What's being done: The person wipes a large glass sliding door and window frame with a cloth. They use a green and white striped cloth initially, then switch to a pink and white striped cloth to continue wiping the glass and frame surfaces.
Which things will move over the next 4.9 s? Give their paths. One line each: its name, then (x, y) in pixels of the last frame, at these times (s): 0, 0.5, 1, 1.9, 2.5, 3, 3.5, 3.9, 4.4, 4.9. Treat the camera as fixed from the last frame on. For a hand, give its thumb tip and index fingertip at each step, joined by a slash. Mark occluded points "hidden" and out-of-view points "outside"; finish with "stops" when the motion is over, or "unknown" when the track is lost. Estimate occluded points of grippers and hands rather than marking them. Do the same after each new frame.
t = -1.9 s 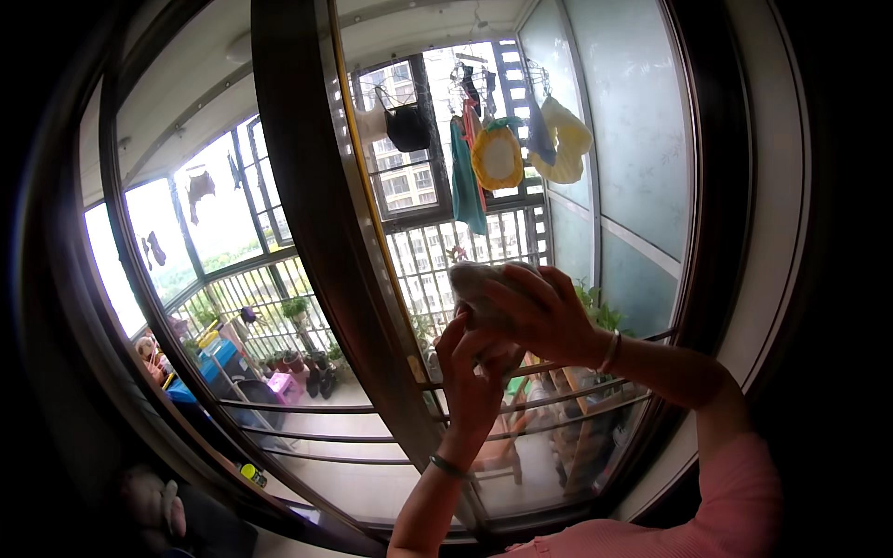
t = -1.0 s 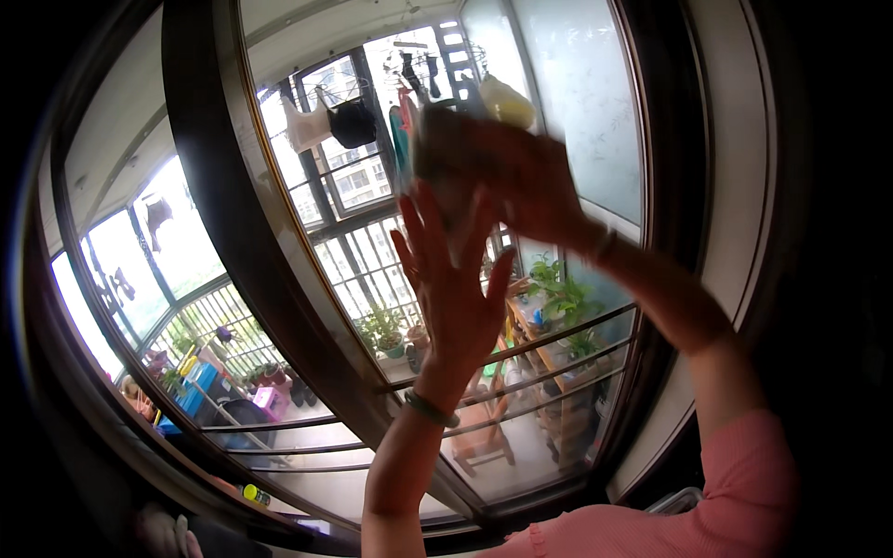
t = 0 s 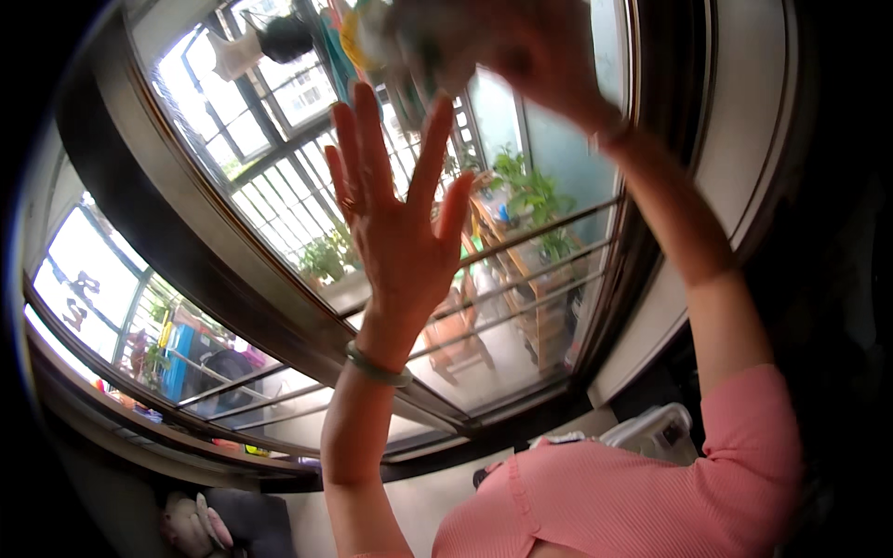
white cloth with green stripes: (426, 49) (553, 258) (567, 179) hidden (456, 440) (262, 348) (107, 213) (78, 222) (181, 321) (62, 264)
left hand: (472, 173)/(469, 102) (531, 303)/(557, 270) (557, 276)/(583, 241) (416, 359)/(384, 333) (400, 412)/(400, 380) (265, 364)/(240, 346) (203, 333)/(163, 311) (123, 303)/(94, 277) (216, 357)/(187, 329) (124, 338)/(98, 316)
right hand: (471, 41)/(453, 4) (560, 273)/(546, 257) (587, 185)/(609, 151) (409, 165)/(393, 130) (462, 416)/(429, 433) (316, 389)/(249, 378) (109, 187)/(79, 186) (98, 228)/(76, 216) (205, 336)/(191, 327) (83, 270)/(61, 261)

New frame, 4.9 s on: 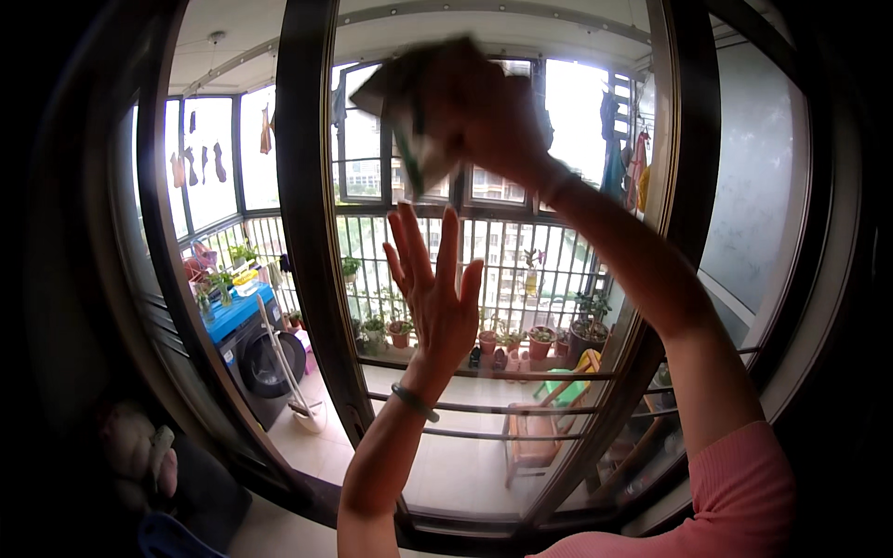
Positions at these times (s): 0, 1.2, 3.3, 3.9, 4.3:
white cloth with green stripes: (416, 109) (376, 352) (558, 450) (540, 467) (532, 473)
left hand: (480, 261)/(450, 207) (407, 394)/(376, 363) (529, 418)/(514, 386) (484, 474)/(462, 457) (485, 498)/(462, 487)
right hand: (429, 148)/(429, 105) (398, 368)/(386, 356) (571, 453)/(559, 451) unknown

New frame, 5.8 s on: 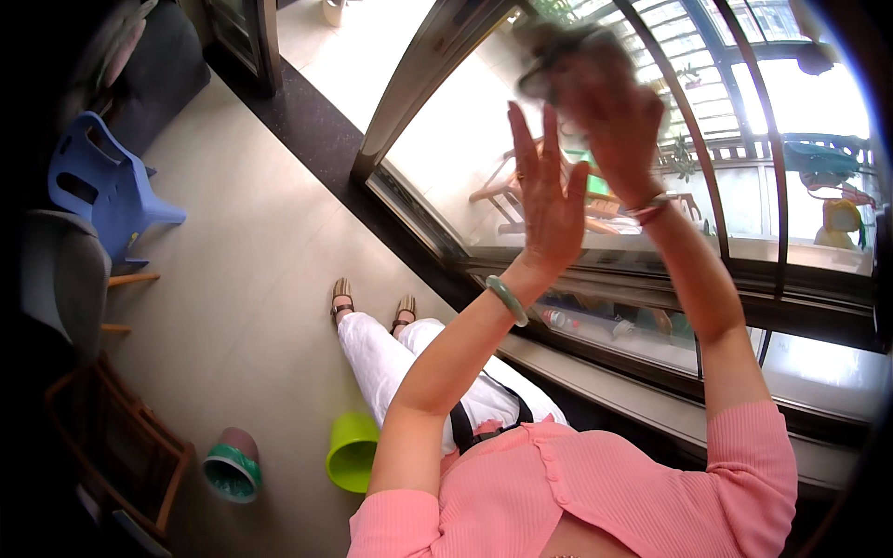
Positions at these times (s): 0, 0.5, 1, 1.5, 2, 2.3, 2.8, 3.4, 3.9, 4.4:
white cloth with green stripes: (569, 63) (618, 169) (478, 175) (550, 90) (536, 212) (549, 72) (463, 194) (424, 172) (476, 121) (787, 190)
left hand: (589, 168)/(549, 110) (620, 237)/(598, 183) (508, 223)/(483, 199) (546, 196)/(518, 164) (531, 232)/(512, 210) (527, 200)/(504, 168) (472, 226)/(454, 215) (456, 221)/(445, 212) (473, 222)/(456, 209) (564, 188)/(538, 152)
right hand: (582, 114)/(559, 81) (633, 204)/(617, 179) (500, 200)/(482, 189) (569, 120)/(542, 97) (556, 233)/(533, 219) (574, 97)/(537, 74) (491, 207)/(463, 204) (451, 184)/(427, 181) (516, 139)/(476, 130) (789, 217)/(804, 195)

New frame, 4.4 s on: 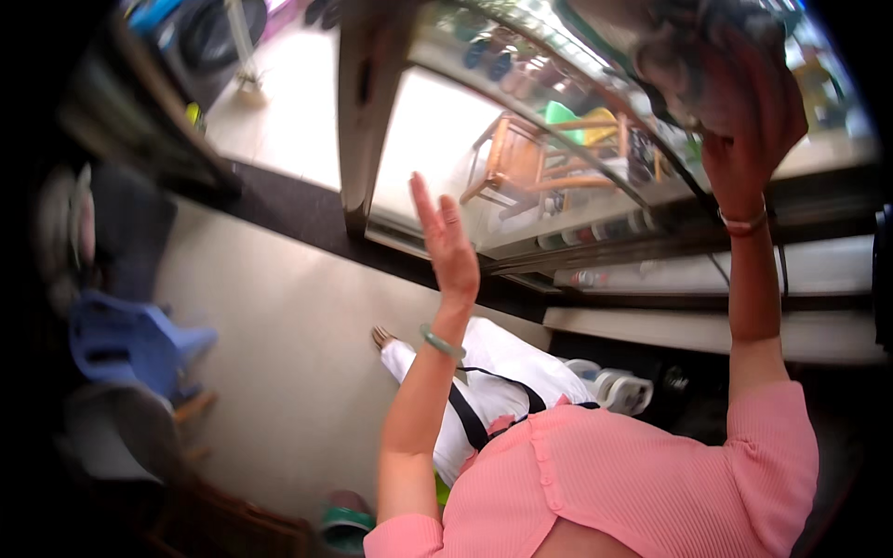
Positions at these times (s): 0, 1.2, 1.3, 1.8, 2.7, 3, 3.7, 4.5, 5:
white cloth with green stripes: (691, 63) (832, 179) hidden hidden hidden hidden hidden hidden (842, 226)
metal-framed glass sliding door: (600, 91) outside outside outside (804, 64) (823, 131) (818, 221) (825, 220) (816, 224)
left hand: (450, 200)/(423, 175) outside outside outside (485, 37)/outside (564, 75)/(582, 41) (669, 156)/(679, 135) (698, 178)/(700, 155) (694, 171)/(695, 147)
right hand: (718, 95)/(713, 56) (816, 199)/(853, 205) unknown

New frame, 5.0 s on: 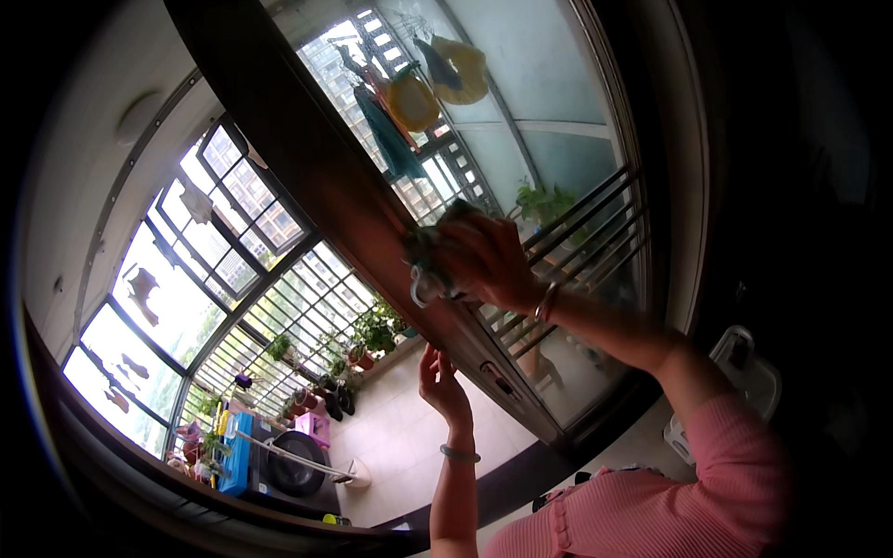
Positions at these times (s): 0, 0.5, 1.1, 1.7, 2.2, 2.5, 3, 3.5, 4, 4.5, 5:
white cloth with green stripes: (440, 255) (490, 320) (527, 368) (467, 402) (377, 371) (406, 371) (414, 308) (471, 248) (501, 282) (546, 280) (498, 149)
metal-framed glass sliding door: (509, 195) (487, 198) (507, 211) (595, 243) stops
left hand: (440, 355)/(430, 344) (443, 359)/(431, 344) (443, 362)/(424, 343) (481, 418)/(486, 409) (417, 402)/(415, 384) (391, 345)/(411, 337) (406, 285)/(423, 280) (469, 276)/(482, 252) (475, 320)/(499, 298) (531, 321)/(535, 293) (485, 196)/(451, 162)
right hand: (451, 280)/(435, 249) (314, 8)/outside (539, 374)/(526, 365) (451, 419)/(461, 392) (374, 370)/(389, 347) (398, 345)/(419, 319) (418, 316)/(436, 293) (398, 274)/(392, 252) (435, 283)/(417, 247) (411, 300)/(398, 262) (419, 307)/(377, 263)

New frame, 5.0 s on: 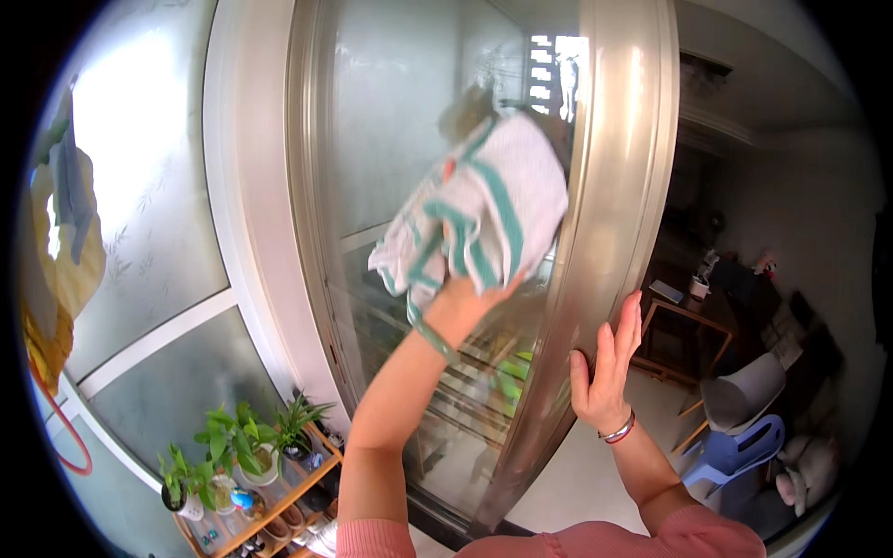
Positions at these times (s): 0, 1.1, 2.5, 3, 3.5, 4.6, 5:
white cloth with green stripes: (481, 209) (438, 128) (493, 297) (462, 443) (389, 323) (373, 347) (363, 372)
left hand: (516, 233)/(534, 196) (502, 137)/(493, 100) (569, 311)/(558, 258) (517, 453)/(514, 431) (421, 308)/(381, 301) (401, 334)/(389, 325) (370, 358)/(369, 352)
right hand: (582, 353)/(602, 319) (501, 122)/(465, 92) (560, 335)/(535, 303) (484, 472)/(469, 451) (484, 443)/(465, 427) (414, 434)/(403, 403) (433, 471)/(423, 440)

